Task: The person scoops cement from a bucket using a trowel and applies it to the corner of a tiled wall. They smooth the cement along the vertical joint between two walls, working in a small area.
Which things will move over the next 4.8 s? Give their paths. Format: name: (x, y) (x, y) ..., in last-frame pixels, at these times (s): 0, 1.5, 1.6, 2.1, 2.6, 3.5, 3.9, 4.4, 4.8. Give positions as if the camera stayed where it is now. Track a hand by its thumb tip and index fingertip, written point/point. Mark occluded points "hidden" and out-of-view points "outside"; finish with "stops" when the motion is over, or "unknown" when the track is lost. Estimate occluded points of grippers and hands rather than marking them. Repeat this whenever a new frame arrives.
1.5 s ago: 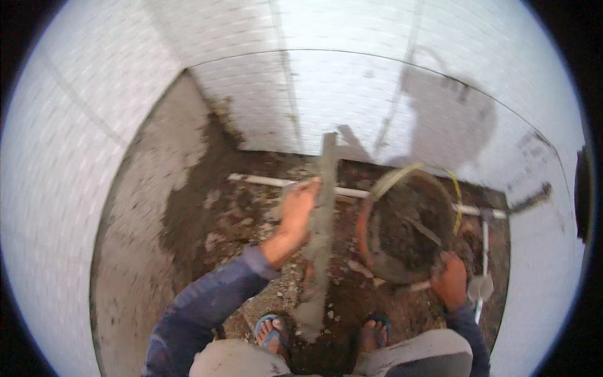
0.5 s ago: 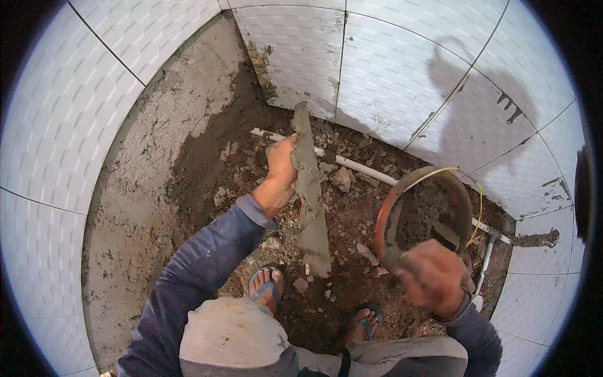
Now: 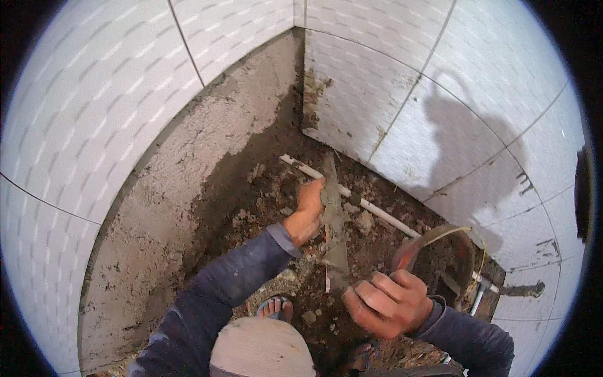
narrow white tile strip: (334, 221) (290, 85) (297, 84) (302, 80) (301, 77) (304, 74) (307, 75) (283, 85) (285, 93)
left hand: (325, 179)/(335, 185) (288, 158)/(294, 156) (292, 150)/(297, 152) (288, 138)/(296, 138) (292, 135)/(297, 133) (297, 134)/(301, 128) (302, 129)/(305, 129) (285, 119)/(288, 127) (285, 115)/(288, 125)
right hand: (360, 304)/(354, 296) (270, 37)/(275, 37) (279, 37)/(286, 35) (299, 38)/(304, 32) (299, 38)/(307, 32) (307, 33)/(312, 29) (305, 34)/(313, 30) (326, 128)/(338, 134) (365, 358)/(368, 356)

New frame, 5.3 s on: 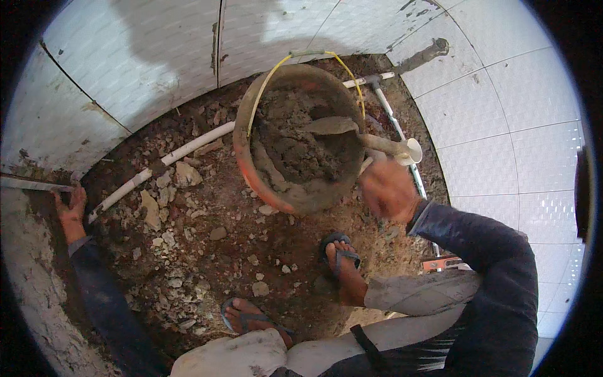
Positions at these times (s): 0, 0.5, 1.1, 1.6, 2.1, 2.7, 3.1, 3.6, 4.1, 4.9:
narrow white tile strip: (33, 185) (32, 184) (29, 166) (37, 143) (40, 133) (45, 125) (52, 127) (44, 135) (40, 139) (35, 140)
cement trowel: (356, 135) (382, 153) (281, 138) (99, 140) hidden hidden (18, 191) (27, 170) (25, 192) (13, 182)
left hand: (57, 189)/(72, 187) (58, 189)/(75, 187) (64, 188)/(77, 176) (67, 185)/(77, 178) (74, 181)/(78, 170) (73, 172)/(82, 161) (82, 169)/(83, 164) (69, 175)/(85, 168) (70, 182)/(77, 174) (68, 186)/(74, 172)
right hand: (372, 188)/(371, 174) (395, 178)/(391, 187) (379, 188)/(385, 176) (168, 125)/(139, 81) unknown

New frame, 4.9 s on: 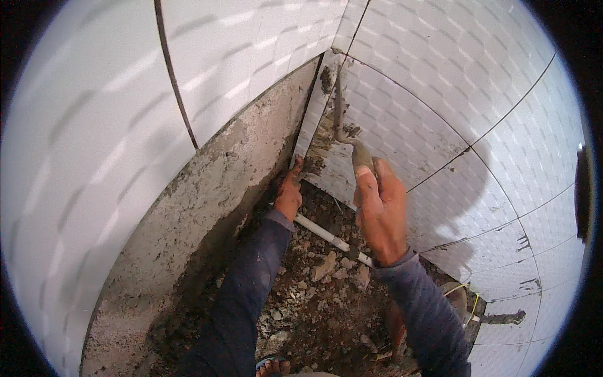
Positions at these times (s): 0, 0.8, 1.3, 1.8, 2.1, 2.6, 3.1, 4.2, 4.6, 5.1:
cement trowel: (342, 132) (310, 209) (337, 175) (327, 183) (326, 182) (326, 181) (341, 157) (324, 145) (336, 125) (313, 172)
left hand: (298, 169)/(298, 163) (291, 177)/(299, 171) (303, 178)/(302, 173) (295, 182)/(294, 175) (294, 182)/(293, 176) (299, 179)/(296, 172) (304, 173)/(303, 162) (288, 177)/(291, 168) (294, 172)/(296, 163) (299, 172)/(302, 164)
right hand: (363, 171)/(364, 174) (317, 227)/(326, 228) (358, 193)/(366, 185) (346, 193)/(355, 188) (342, 193)/(351, 188) (343, 194)/(353, 190) (362, 190)/(368, 186) (342, 177)/(350, 177) (350, 166)/(348, 179) (321, 203)/(323, 209)

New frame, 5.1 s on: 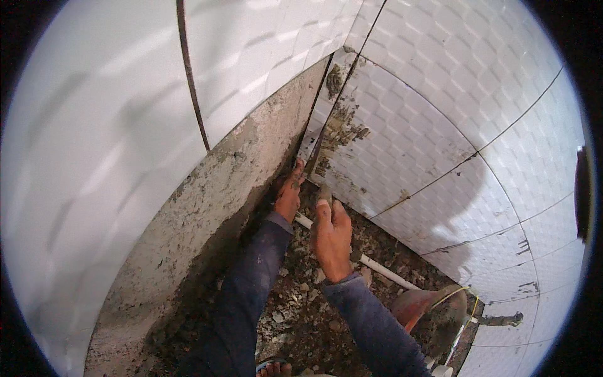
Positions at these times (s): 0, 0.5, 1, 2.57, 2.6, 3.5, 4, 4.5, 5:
cement trowel: (315, 173) (307, 132) (323, 131) (362, 133) (361, 134) (320, 207) (334, 184) (334, 184) (342, 153)
left hand: (299, 173)/(302, 164) (296, 179)/(300, 166) (297, 179)/(301, 165) (291, 175)/(293, 166) (290, 173)/(292, 164) (305, 175)/(305, 175) (304, 178)/(302, 175) (301, 174)/(301, 169) (298, 186)/(300, 169)
right hand: (323, 205)/(324, 211) (321, 168)/(317, 183) (334, 176)/(331, 193) (384, 167)/(391, 176) (385, 168)/(390, 179) (331, 227)/(344, 223) (355, 197)/(364, 183) (354, 199)/(365, 188) (371, 177)/(380, 182)

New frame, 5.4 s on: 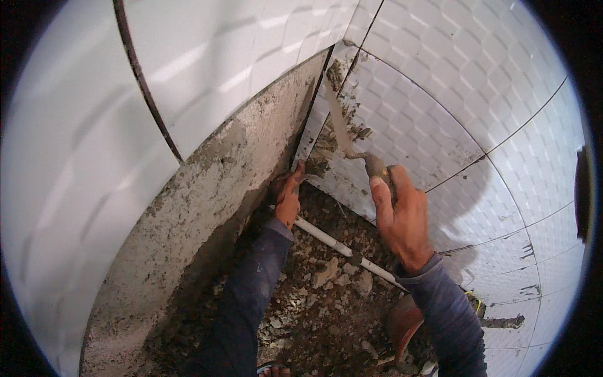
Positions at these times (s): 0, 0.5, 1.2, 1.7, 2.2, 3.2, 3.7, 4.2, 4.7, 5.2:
cement trowel: (350, 151) (350, 136) (332, 258) (370, 343) (326, 336) (325, 344) stops
left hand: (297, 184)/(300, 167) (300, 181)/(303, 166) (289, 175)/(290, 165) (316, 196)/(317, 193) (312, 249)/(308, 239) (332, 69)/(312, 50) (358, 77)/(326, 52) (350, 184)/(344, 193) (328, 312)/(317, 310) (334, 346)/(326, 334)
right hand: (379, 180)/(388, 182) (366, 176)/(359, 191) (345, 279)/(335, 283) (380, 354)/(389, 350) (343, 364)/(346, 341) (369, 360)/(369, 346) (366, 367)/(364, 356) (369, 359)/(367, 347) (478, 339)/(485, 326) outside

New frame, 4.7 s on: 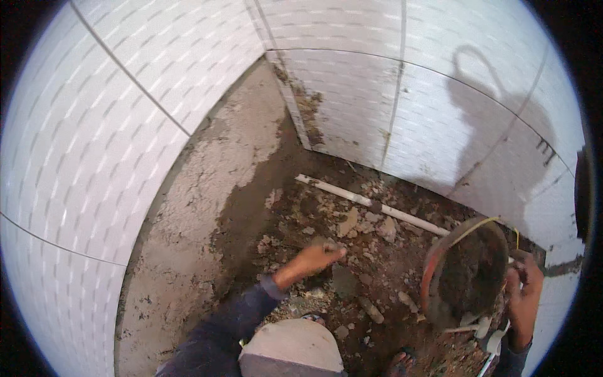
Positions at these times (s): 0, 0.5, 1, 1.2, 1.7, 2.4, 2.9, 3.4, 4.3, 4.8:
cement trowel: (356, 294) (356, 294) (356, 294) (356, 294) (356, 294) (360, 300) (342, 227) (325, 161) (310, 147) (310, 126)
left hand: (345, 253)/(341, 256) (356, 288)/(351, 279) (299, 241)/(286, 236) (298, 246)/(288, 240) (296, 160)/(294, 163) (313, 154)/(317, 153) (319, 154)/(322, 151) (326, 158)/(327, 155) (321, 159)/(320, 153) (316, 157)/(316, 148)
right hand: (511, 274)/(520, 257) (423, 359)/(437, 356) (449, 358)/(460, 354) (449, 358)/(461, 353) (430, 322)/(432, 310) (372, 321)/(379, 304) (355, 242)/(358, 220) (342, 166)/(338, 155) (318, 151)/(325, 150) (332, 140)/(332, 126)

